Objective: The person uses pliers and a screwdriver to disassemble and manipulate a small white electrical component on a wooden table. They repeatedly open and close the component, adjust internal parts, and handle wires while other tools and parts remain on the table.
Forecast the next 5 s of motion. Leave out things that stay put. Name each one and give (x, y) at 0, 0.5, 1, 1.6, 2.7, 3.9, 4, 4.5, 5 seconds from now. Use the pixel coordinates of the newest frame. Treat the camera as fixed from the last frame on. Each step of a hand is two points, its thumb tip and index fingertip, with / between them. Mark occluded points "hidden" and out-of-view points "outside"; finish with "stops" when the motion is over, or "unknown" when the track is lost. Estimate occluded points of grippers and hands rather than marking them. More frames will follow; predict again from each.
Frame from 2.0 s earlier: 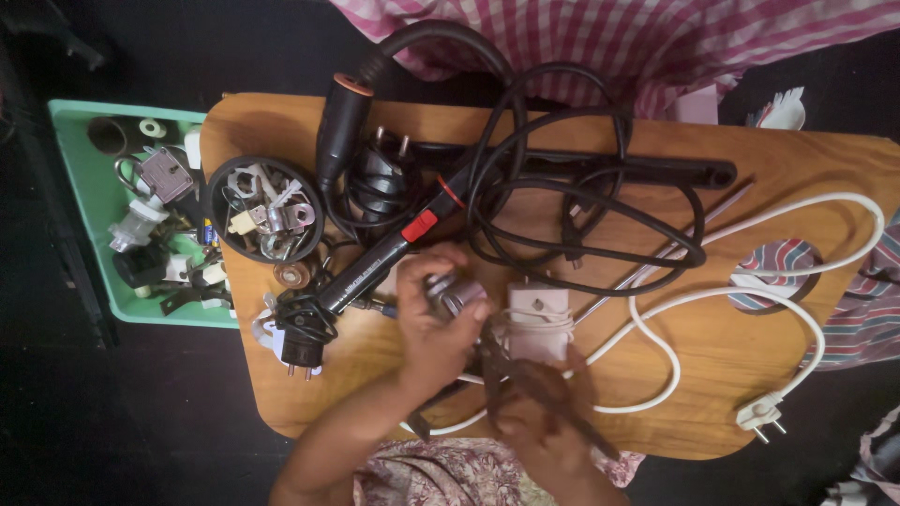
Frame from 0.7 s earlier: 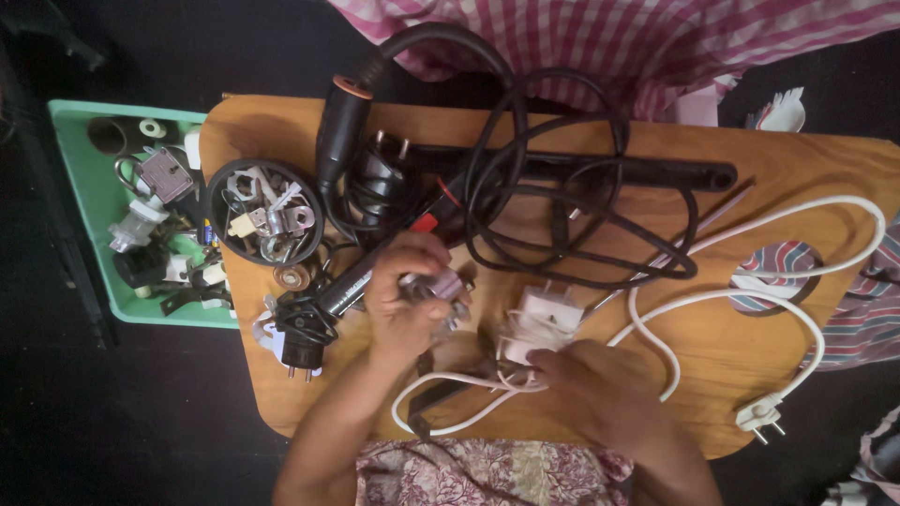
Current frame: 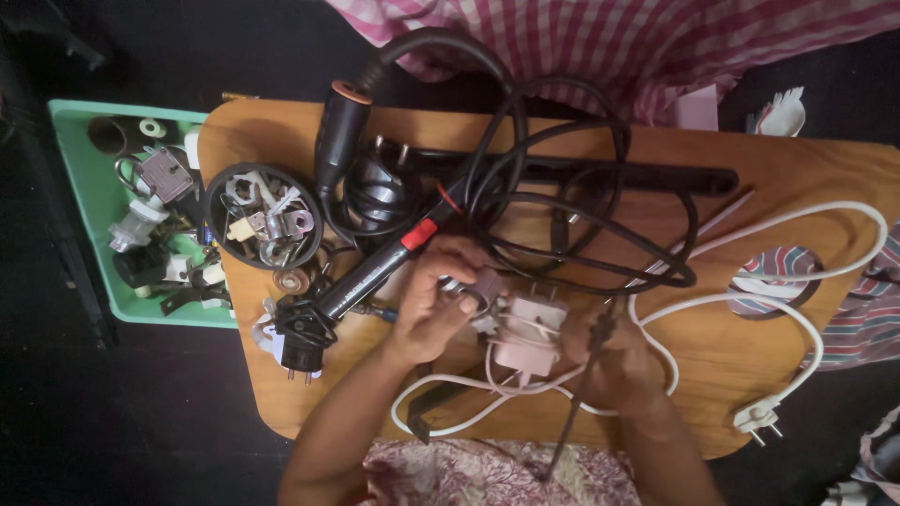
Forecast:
small cylindrical metal component: (474, 292) (470, 292) (465, 289) (447, 302) hidden (456, 272) (456, 272) hidden hidden
dark metal pliers: (588, 363) (591, 344) (558, 345) (625, 300) stops
blue Y-shaped socket wrench: hidden hidden hidden hidden (584, 442) (425, 314) (425, 312) (440, 291) (440, 285)
white power cord with plug: (675, 306) (675, 306) (675, 306) (675, 306) (675, 306) (675, 306) (675, 306) (658, 302) (653, 300)
left hand: (474, 303)/(470, 277) (480, 303)/(462, 272) (472, 291)/(464, 267) (427, 303)/(438, 274) (441, 321)/(456, 311) (409, 315)/(431, 285) (402, 315)/(425, 282) (446, 316)/(441, 259) (447, 308)/(442, 253)
right hand: (629, 362)/(589, 337) (605, 329)/(584, 334) (596, 323)/(574, 328) (654, 312)/(685, 300) (643, 408)/(643, 395) (707, 300)/(718, 291) (747, 269)/(750, 264) (699, 260)/(696, 258) (661, 253)/(669, 237)

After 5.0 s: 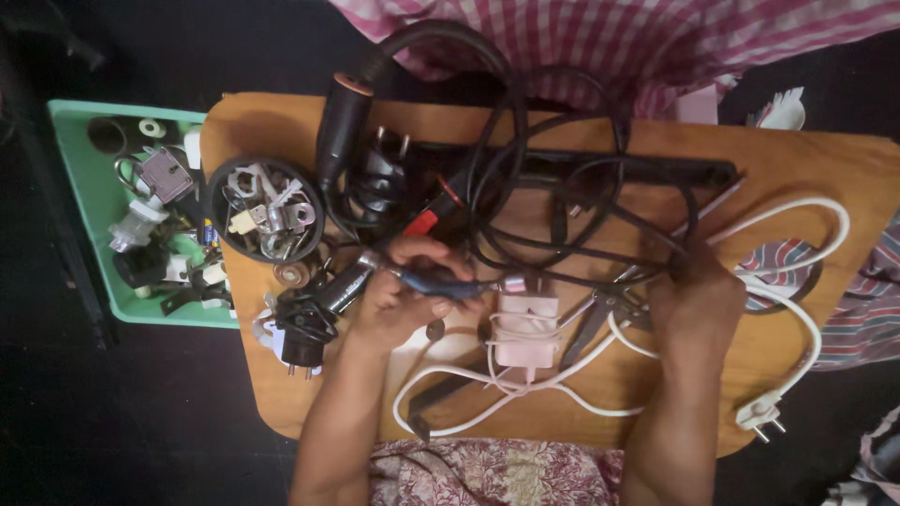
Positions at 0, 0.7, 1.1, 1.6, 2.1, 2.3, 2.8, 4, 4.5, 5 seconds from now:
dark metal pliers: (602, 311) (602, 311) (602, 311) (602, 311) (602, 311) (602, 311) (602, 311) (602, 311) (633, 335) (631, 424)
blue Y-shaped socket wrench: (440, 287) (450, 287) (472, 330) (481, 315) (476, 304) (472, 301) (473, 305) (469, 297) (468, 297) (459, 291)
black power cord with plug: (574, 208) (578, 230) (582, 216) stops
white power cord with plug: (652, 302) (680, 299) stops
left hand: (447, 310)/(442, 254) (452, 310)/(448, 257) (463, 345)/(485, 288) (500, 341)/(510, 299) (494, 323)/(489, 281) (493, 321)/(484, 282) (492, 326)/(487, 299) (488, 318)/(476, 272) (487, 318)/(475, 269) (478, 317)/(467, 261)
right hand: (661, 255)/(668, 239) (666, 335)/(669, 332) (531, 375)/(545, 365) (560, 300)/(575, 287) (559, 307)/(571, 300) (562, 308)/(573, 299) (554, 321)/(569, 293) (675, 345)/(680, 325) (647, 351)/(664, 337) (709, 465)/(708, 440)

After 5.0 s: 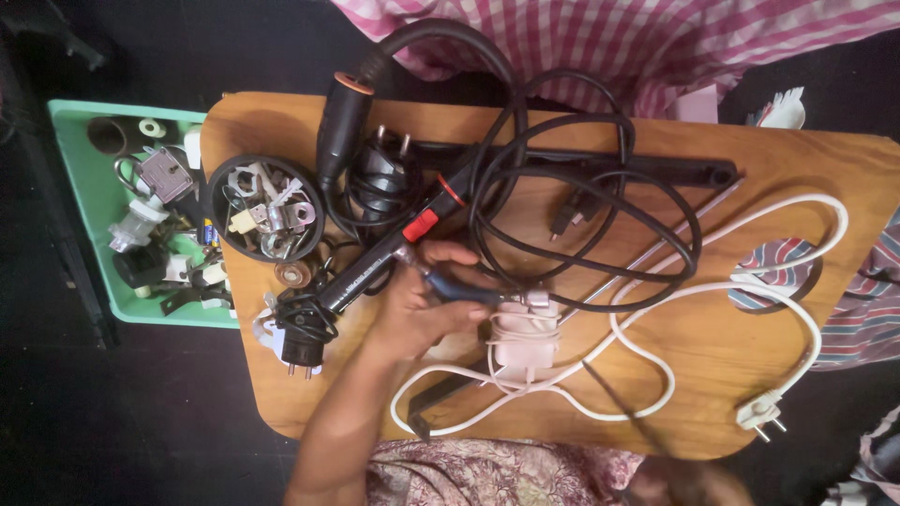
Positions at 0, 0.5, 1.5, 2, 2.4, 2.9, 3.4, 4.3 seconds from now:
dark metal pliers: (630, 417) (623, 389) (607, 329) (502, 328) (493, 323) (540, 362) (578, 402) (635, 387)
blue Y-shaped socket wrench: (458, 290) (455, 293) (459, 295) (464, 292) (455, 290) (450, 301) (452, 312) (452, 299)
black power cord with plug: (581, 214) (581, 214) (577, 196) (584, 208) stops
left hand: (478, 316)/(466, 260) (476, 317)/(465, 266) (480, 316)/(468, 265) (480, 307)/(473, 273) (471, 302)/(463, 266) (467, 294)/(464, 266) (466, 299)/(464, 281) (464, 302)/(453, 280)
right hand: (709, 462)/(707, 437) (702, 481)/(683, 458) (590, 378)/(601, 352) (531, 347)/(541, 329) (522, 331)/(533, 310) (574, 357)/(568, 342) (590, 396)/(568, 379) (654, 395)/(649, 387)

